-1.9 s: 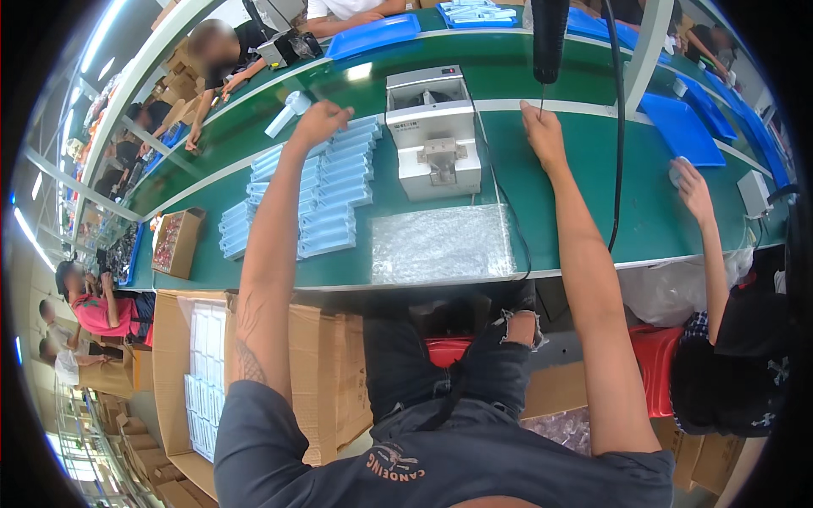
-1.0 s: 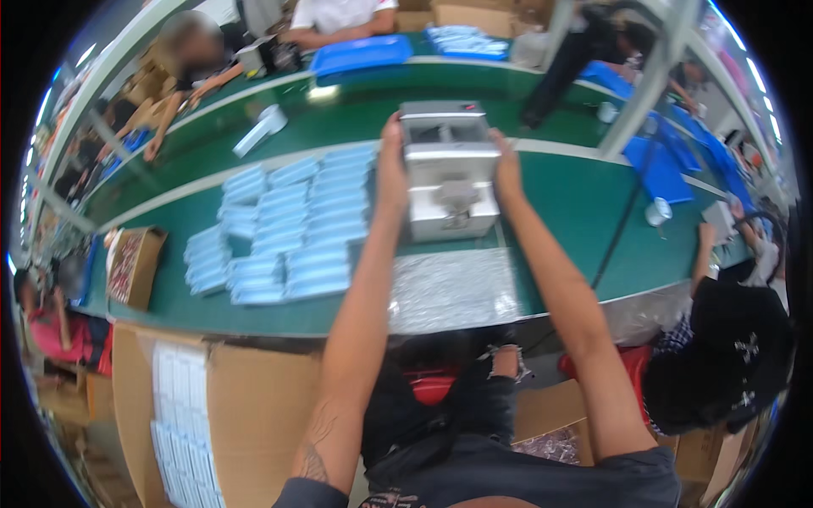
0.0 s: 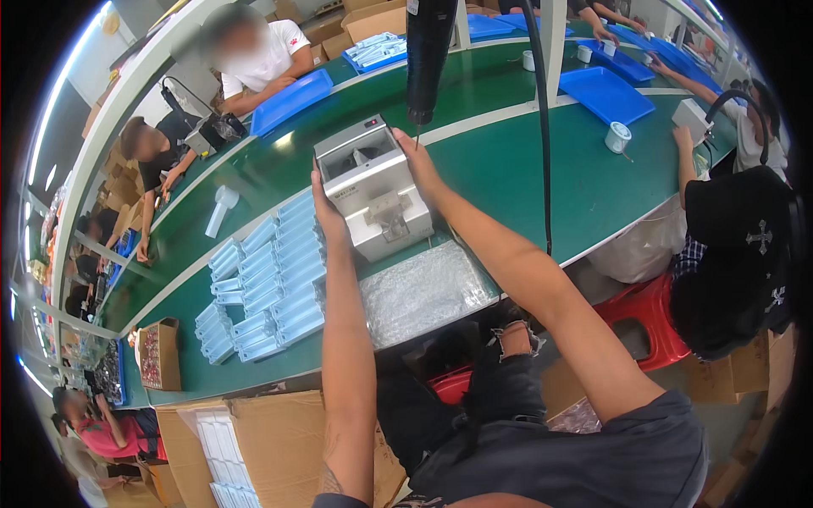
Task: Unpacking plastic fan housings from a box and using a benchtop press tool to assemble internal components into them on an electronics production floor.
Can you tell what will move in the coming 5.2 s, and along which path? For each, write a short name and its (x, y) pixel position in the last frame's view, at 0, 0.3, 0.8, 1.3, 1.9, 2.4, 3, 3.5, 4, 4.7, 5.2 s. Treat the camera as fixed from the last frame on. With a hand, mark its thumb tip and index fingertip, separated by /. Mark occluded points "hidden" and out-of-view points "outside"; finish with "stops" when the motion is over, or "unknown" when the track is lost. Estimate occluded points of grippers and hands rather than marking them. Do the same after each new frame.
left hand: (311, 177)/(319, 158) (321, 175)/(324, 156) (318, 184)/(316, 165) (381, 151)/(339, 136) (359, 147)/(331, 142) (306, 160)/(322, 145) (314, 167)/(326, 148) stops
right hand: (396, 130)/(377, 134) (405, 128)/(386, 132) (403, 138)/(400, 144) (401, 137)/(397, 147) (398, 139)/(395, 148) (400, 134)/(385, 137) (403, 130)/(392, 140) (401, 132)/(387, 135) (400, 128)/(394, 144) (402, 128)/(394, 142) (403, 129)/(389, 134)

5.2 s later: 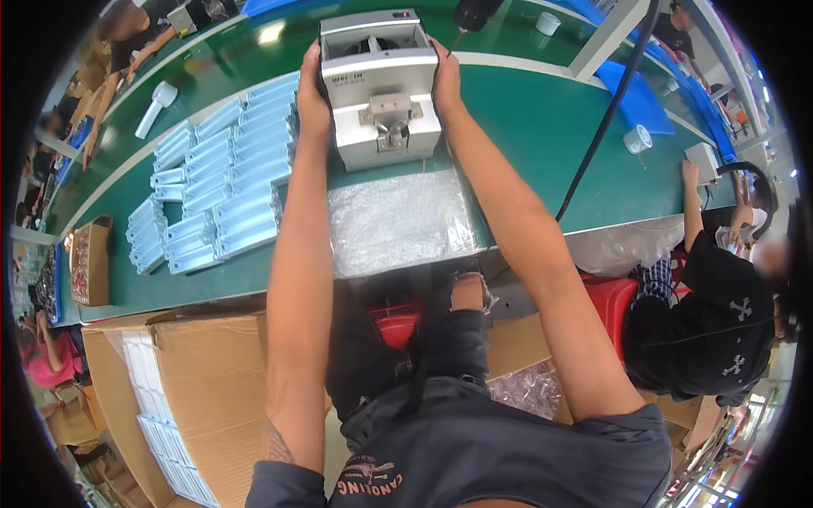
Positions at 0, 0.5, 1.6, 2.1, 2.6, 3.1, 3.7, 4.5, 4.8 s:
black electric screwdriver: (475, 13) (475, 13) (475, 13) (475, 13) (475, 13) (475, 13) outside outside outside
left hand: (312, 51)/(328, 35) (310, 52)/(324, 37) (311, 59)/(327, 39) (305, 74)/(318, 54) (343, 71)/(346, 53) (261, 89)/(282, 68) (323, 79)/(324, 61) (327, 44)/(314, 19) (366, 237)/(354, 199)
right hand: (429, 38)/(409, 39) (425, 39)/(408, 43) (431, 52)/(415, 45) (418, 56)/(405, 58) (445, 45)/(422, 48) (397, 55)/(383, 58) (450, 40)/(453, 33) (635, 145)/(651, 147) (644, 144)/(652, 149)

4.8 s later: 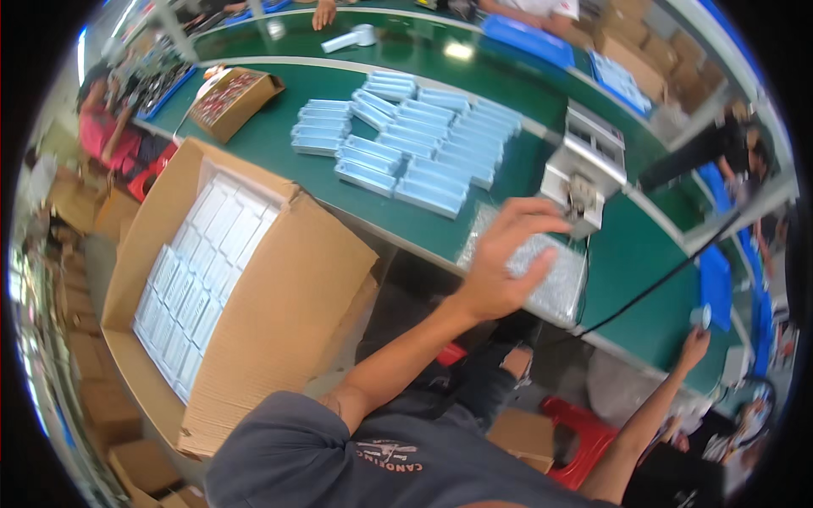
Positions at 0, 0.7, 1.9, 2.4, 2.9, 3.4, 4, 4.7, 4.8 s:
light blue round fan head: (700, 317) (569, 357) (523, 275) (535, 278) (535, 282) (525, 281) (521, 268) (510, 259) (517, 266)
light blue fan handle housing: (427, 203) (428, 210) (504, 196) (499, 199) (486, 203) (480, 205) (535, 239) (551, 246) (551, 250)
left hand: (550, 251)/(561, 225) (428, 224)/(434, 214) (533, 216)/(508, 180) (523, 210)/(499, 183) (505, 203)/(490, 190) (496, 203)/(490, 194) (552, 271)/(542, 229) (528, 279)/(535, 228) (529, 282)/(539, 228)
right hand: (697, 324)/(701, 331) (604, 346)/(605, 347) (520, 263)/(518, 259) (530, 263)/(533, 255) (530, 263)/(537, 256) (527, 263)/(536, 258) (540, 259)/(552, 232) (537, 257)/(561, 235) (537, 260)/(562, 236)

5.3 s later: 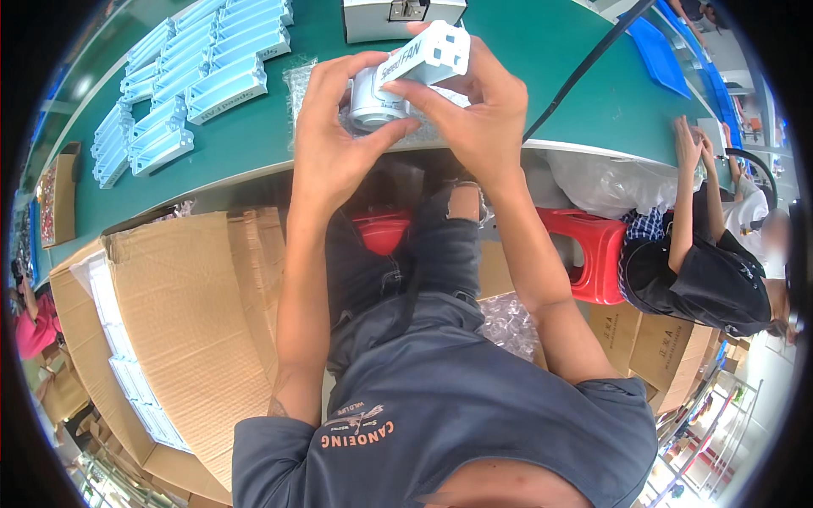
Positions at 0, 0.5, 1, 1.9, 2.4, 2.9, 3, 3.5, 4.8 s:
light blue round fan head: (373, 102) (375, 98) (371, 104) (363, 77) (369, 70) (371, 75) stops
light blue fan handle housing: (420, 61) (415, 55) (380, 66) (359, 30) (370, 21) (375, 22) (378, 22) (379, 25) (388, 25)
left hand: (404, 122)/(383, 59) (413, 125)/(393, 68) (399, 117)/(367, 80) (392, 89)/(359, 45) (398, 85)/(361, 43) (403, 86)/(361, 46) (403, 86)/(362, 46) (397, 85)/(361, 48) (407, 87)/(367, 44)

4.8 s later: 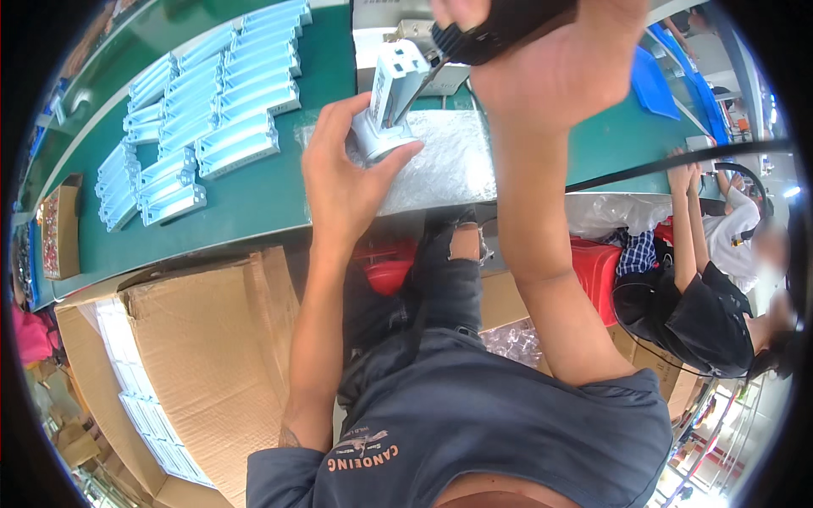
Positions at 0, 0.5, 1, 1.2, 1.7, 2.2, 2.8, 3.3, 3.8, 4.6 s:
light blue round fan head: (382, 136) (386, 118) (385, 122) (386, 121) (384, 121) (383, 124) (388, 121) (393, 119) (392, 124) (393, 135)
light blue fan handle housing: (396, 81) (382, 69) (387, 69) (388, 68) (386, 69) (388, 72) (391, 71) (394, 65) (400, 69) (401, 85)
black electric screwdriver: (502, 25) outside (490, 12) (438, 9) (434, 18) (459, 3) outside (431, 12) (434, 20) (644, 24)
left hand: (415, 146)/(377, 102) (410, 132)/(376, 87) (414, 130)/(376, 86) (407, 130)/(376, 88) (415, 134)/(377, 90) (412, 134)/(376, 88) (412, 132)/(374, 87) (410, 128)/(376, 86) (409, 131)/(379, 88) (419, 136)/(379, 90)

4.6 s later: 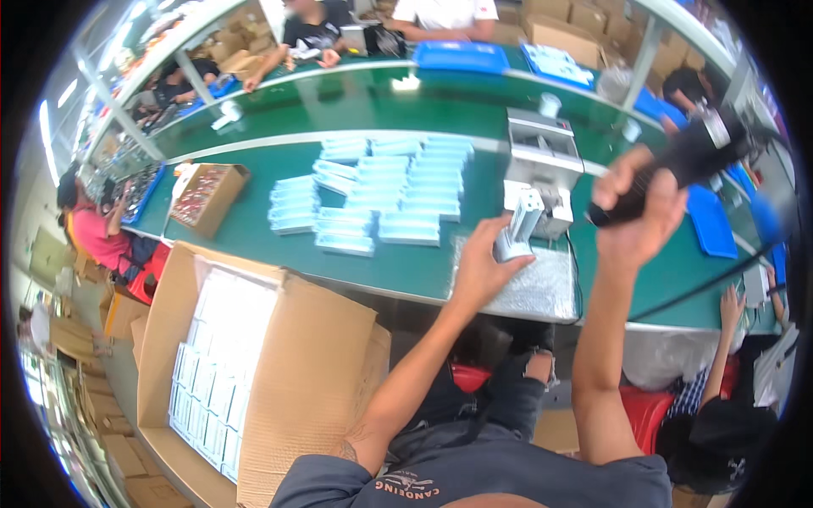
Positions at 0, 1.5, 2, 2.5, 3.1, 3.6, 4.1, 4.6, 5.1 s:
light blue round fan head: (513, 249) (460, 96) (460, 96) (460, 96) (460, 96) (460, 96) hidden hidden hidden
light blue fan handle housing: (525, 216) (457, 105) (457, 105) (457, 105) (457, 105) (457, 105) (457, 105) (457, 105) hidden
black electric screwdriver: (671, 168) hidden hidden (649, 111) stops
light blue round fan head: (549, 105) (549, 105) (549, 105) (549, 105) (549, 105) (611, 198) (655, 318) (513, 257) (517, 289)
light blue fan handle housing: (409, 235) (409, 235) (409, 235) (409, 235) (409, 235) (409, 235) (409, 235) (418, 231) (447, 239)
left hand: (525, 258)/(505, 218) (508, 126)/(506, 119) (526, 134)/(524, 129) (499, 140)/(502, 131) (504, 138)/(501, 127) (507, 138)/(505, 128) (436, 197)/(432, 183) (438, 248)/(430, 243) (433, 228)/(449, 224)

